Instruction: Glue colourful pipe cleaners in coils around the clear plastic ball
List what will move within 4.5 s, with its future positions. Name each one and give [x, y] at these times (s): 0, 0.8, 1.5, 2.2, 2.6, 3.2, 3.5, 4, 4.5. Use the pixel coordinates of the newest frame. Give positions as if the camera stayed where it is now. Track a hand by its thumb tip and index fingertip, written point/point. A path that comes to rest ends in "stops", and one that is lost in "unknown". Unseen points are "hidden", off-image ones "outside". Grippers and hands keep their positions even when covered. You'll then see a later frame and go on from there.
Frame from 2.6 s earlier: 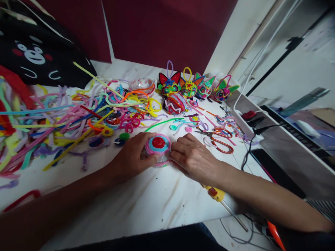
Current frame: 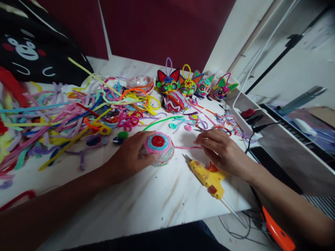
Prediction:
pink pipe cleaner: [187, 148] [185, 161] stops
yellow hot glue gun: [207, 178] [207, 181] [184, 189] [183, 187] [183, 186] [182, 184] [183, 185] [185, 185] [187, 185]
right hand: [205, 148]/[195, 147] [221, 182]/[207, 172] [195, 191]/[185, 177] [192, 188]/[184, 175] [192, 184]/[183, 174] [191, 179]/[184, 173] [192, 181]/[185, 176] [194, 182]/[187, 177] [197, 183]/[188, 178]

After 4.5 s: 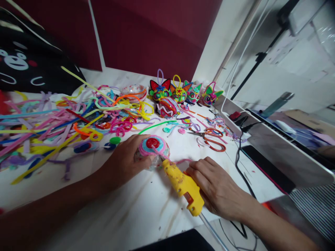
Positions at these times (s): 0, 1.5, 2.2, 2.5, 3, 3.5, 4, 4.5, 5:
yellow hot glue gun: [184, 186] [185, 186] [184, 188] [183, 188] [188, 186] [194, 167] [207, 166] [204, 183] [201, 196]
left hand: [151, 154]/[155, 141] [152, 154]/[154, 141] [151, 155]/[155, 140] [151, 155]/[154, 140] [151, 155]/[154, 141] [151, 155]/[153, 141] [151, 154]/[154, 140] [151, 155]/[154, 135] [155, 165]/[157, 162]
right hand: [194, 183]/[185, 180] [193, 183]/[185, 180] [192, 186]/[184, 179] [192, 186]/[184, 181] [196, 186]/[187, 179] [202, 172]/[196, 163] [206, 182]/[198, 169] [208, 197]/[196, 184] [207, 206]/[193, 194]

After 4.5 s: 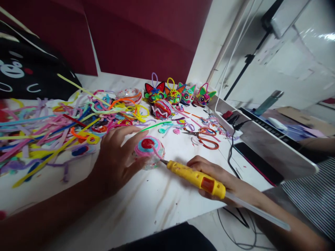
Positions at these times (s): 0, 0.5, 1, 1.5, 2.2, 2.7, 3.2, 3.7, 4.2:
pink pipe cleaner: [176, 160] [176, 160] [176, 160] [176, 160] [164, 158] [162, 156] [161, 152] [160, 150] [159, 149]
yellow hot glue gun: [196, 178] [193, 191] [184, 198] [183, 186] stops
left hand: [145, 155]/[148, 136] [149, 164]/[152, 161] [141, 152]/[142, 155] [143, 154]/[145, 150] [141, 146]/[141, 139] [148, 153]/[147, 139] stops
right hand: [198, 191]/[188, 180] [197, 199]/[185, 189] [196, 201]/[181, 190] [202, 173]/[190, 173] [170, 158]/[167, 163] [164, 155]/[162, 159] [164, 153]/[161, 158] [163, 153]/[160, 156] [162, 151]/[159, 154]

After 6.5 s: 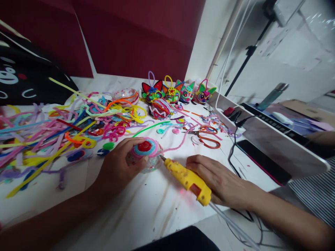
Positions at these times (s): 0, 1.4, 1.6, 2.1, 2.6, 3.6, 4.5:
yellow hot glue gun: [187, 181] [183, 174] [182, 175] [184, 169] [183, 173] [184, 165] [185, 170]
right hand: [194, 187]/[185, 175] [188, 177]/[182, 173] [187, 177]/[183, 174] [189, 173]/[186, 170] [189, 173]/[185, 173] [188, 169]/[187, 167] [189, 173]/[186, 171]

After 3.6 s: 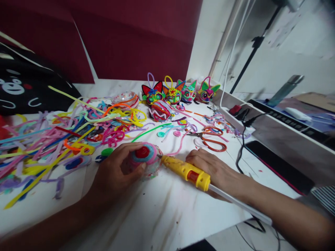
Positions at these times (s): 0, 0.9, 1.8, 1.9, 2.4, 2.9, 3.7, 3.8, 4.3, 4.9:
yellow hot glue gun: [185, 172] [186, 178] [187, 174] [187, 176] [186, 180] [184, 177] [187, 171] [187, 170] [187, 169] [187, 167]
right hand: [190, 176]/[189, 175] [190, 182]/[188, 179] [191, 178]/[188, 176] [191, 178]/[188, 177] [189, 182]/[186, 180] [186, 187]/[184, 179] [189, 182]/[187, 175] [190, 182]/[186, 175] [189, 181]/[188, 175] [189, 178]/[189, 173]

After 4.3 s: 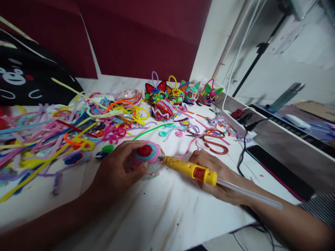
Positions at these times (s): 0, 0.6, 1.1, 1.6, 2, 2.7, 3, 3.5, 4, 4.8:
pink pipe cleaner: [187, 151] [187, 151] [187, 151] [187, 151] [187, 151] [187, 151] [187, 151] [187, 151] [164, 154] [157, 148]
yellow hot glue gun: [189, 170] [190, 168] [189, 172] [189, 170] [189, 173] [189, 167] [197, 190] [183, 198] stops
right hand: [192, 182]/[191, 175] [192, 179]/[192, 174] [192, 181]/[192, 175] [191, 180]/[191, 175] [191, 184]/[193, 179] [191, 177]/[191, 172] [199, 194]/[192, 186] [197, 185]/[178, 176] [163, 155]/[165, 156] [155, 153]/[159, 150]

